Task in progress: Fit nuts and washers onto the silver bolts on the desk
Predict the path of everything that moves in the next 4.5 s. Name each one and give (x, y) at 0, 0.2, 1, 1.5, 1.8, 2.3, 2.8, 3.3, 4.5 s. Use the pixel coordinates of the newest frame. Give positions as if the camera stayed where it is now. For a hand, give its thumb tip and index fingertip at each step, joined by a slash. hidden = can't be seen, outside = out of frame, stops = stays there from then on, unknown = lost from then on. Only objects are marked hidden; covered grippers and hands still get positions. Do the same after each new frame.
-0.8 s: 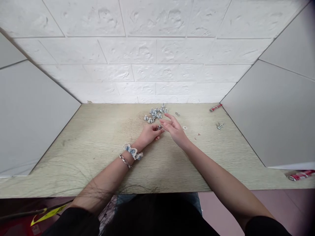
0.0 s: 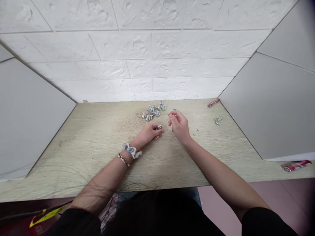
right hand: (170, 116)/(169, 116) (164, 119)/(164, 116) (168, 116)/(167, 116) (167, 118)/(166, 116) (158, 126)/(157, 117) (165, 119)/(162, 115) (160, 125)/(157, 124) (159, 129)/(158, 130) (158, 128)/(157, 129)

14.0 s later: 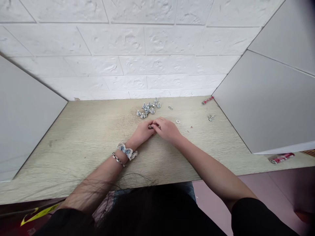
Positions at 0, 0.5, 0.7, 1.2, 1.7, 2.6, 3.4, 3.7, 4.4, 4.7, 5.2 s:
right hand: (153, 125)/(153, 127) (155, 126)/(155, 128) (155, 125)/(154, 129) (156, 123)/(154, 125) (156, 123)/(153, 121) (156, 123)/(154, 125) (155, 123)/(156, 126) (155, 121)/(159, 127) (155, 123)/(154, 126) (158, 119)/(158, 123) (156, 124)/(152, 125)

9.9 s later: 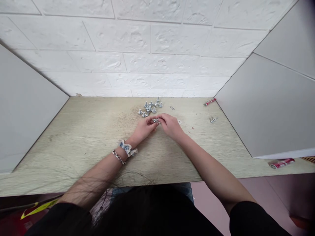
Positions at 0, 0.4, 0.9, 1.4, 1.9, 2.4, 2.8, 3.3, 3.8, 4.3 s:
left hand: (160, 124)/(160, 118) (157, 118)/(158, 122) (157, 117)/(155, 125) (155, 116)/(155, 122) (157, 118)/(156, 124) (155, 117)/(155, 121) (156, 117)/(155, 123) (157, 117)/(156, 123) (159, 119)/(157, 127) (160, 121)/(158, 127)

